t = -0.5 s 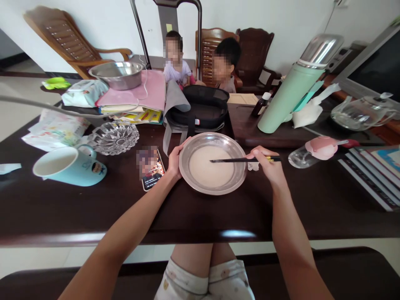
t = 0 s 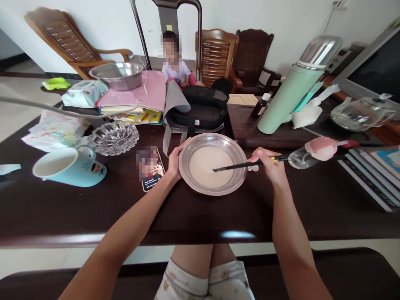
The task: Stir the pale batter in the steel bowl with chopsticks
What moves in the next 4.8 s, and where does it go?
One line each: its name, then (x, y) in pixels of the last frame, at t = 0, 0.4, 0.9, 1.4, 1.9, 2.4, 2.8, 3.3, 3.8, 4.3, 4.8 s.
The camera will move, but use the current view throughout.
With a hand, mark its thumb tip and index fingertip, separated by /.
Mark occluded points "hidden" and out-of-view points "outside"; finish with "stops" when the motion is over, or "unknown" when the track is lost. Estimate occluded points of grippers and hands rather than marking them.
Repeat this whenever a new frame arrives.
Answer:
black chopsticks with gold bands: (249, 164) (247, 165) (240, 166) (241, 161) (250, 162) (243, 167) (241, 167) (242, 162) (251, 163) (243, 167) (243, 161)
right hand: (254, 150)/(251, 163) (252, 152)/(249, 164) (247, 155)/(243, 165) (248, 152)/(244, 161) (254, 149)/(249, 161) (248, 153)/(244, 164) (247, 154)/(244, 165) (248, 153)/(244, 161) (255, 149)/(250, 162) (249, 154)/(245, 165) (249, 152)/(244, 160)

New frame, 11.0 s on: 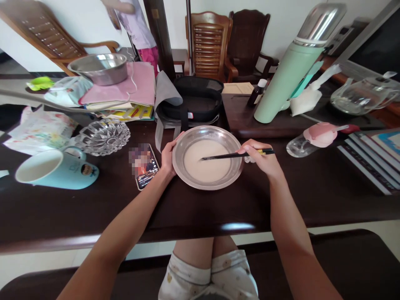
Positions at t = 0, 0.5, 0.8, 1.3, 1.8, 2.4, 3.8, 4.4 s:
black chopsticks with gold bands: (238, 155) (247, 154) (243, 153) (246, 158) (238, 155) (242, 159) (245, 159) (247, 155)
right hand: (244, 146)/(240, 155) (250, 140)/(246, 153) (247, 143)/(242, 153) (247, 142)/(244, 156) (244, 145)/(240, 155) (246, 144)/(243, 156) (249, 143)/(245, 156) (251, 141)/(247, 153)

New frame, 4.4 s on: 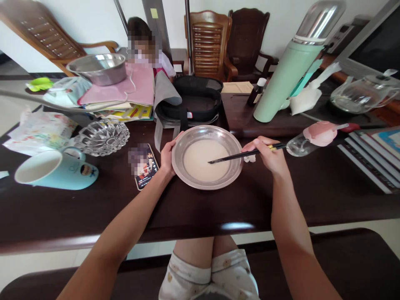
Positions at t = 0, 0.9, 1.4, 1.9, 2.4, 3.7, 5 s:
black chopsticks with gold bands: (246, 154) (239, 156) (242, 153) (246, 157) (238, 156) (247, 155) (242, 152)

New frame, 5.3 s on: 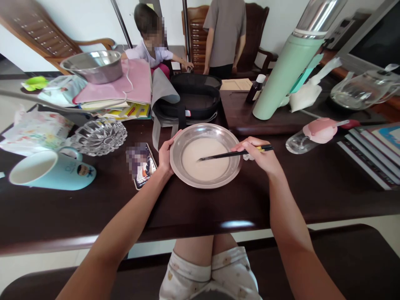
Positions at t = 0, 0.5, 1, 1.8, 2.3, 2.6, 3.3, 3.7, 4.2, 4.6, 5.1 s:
black chopsticks with gold bands: (236, 153) (247, 152) (240, 157) (236, 153) (246, 153) (243, 151) (245, 150) (247, 152) (237, 156) (238, 152) (246, 153)
right hand: (243, 142)/(240, 153) (250, 137)/(246, 150) (244, 142)/(242, 155) (242, 144)/(239, 153) (248, 138)/(244, 151) (245, 139)/(243, 151) (246, 139)/(244, 151) (247, 138)/(245, 150) (242, 144)/(241, 154) (244, 142)/(241, 152) (246, 139)/(244, 152)

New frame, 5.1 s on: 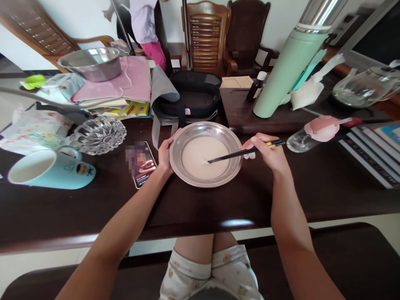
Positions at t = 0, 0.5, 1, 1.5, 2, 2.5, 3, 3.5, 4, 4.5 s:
black chopsticks with gold bands: (246, 152) (236, 155) (245, 149) (240, 155) (238, 150) (248, 151) (237, 154) (245, 148) (241, 155) (241, 148)

